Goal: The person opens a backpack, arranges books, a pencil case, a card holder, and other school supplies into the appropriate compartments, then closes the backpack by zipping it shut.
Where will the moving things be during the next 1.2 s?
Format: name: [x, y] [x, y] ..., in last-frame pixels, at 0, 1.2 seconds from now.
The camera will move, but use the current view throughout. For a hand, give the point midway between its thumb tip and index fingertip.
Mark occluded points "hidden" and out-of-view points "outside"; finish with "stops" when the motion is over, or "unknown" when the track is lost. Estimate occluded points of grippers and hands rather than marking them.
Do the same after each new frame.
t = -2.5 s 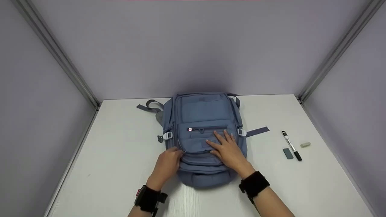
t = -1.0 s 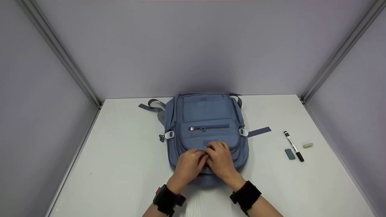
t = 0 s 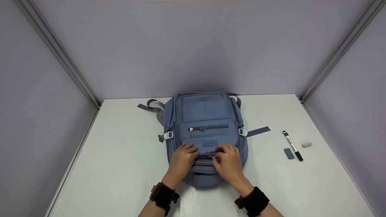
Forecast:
right hand: [213, 158] [242, 141]

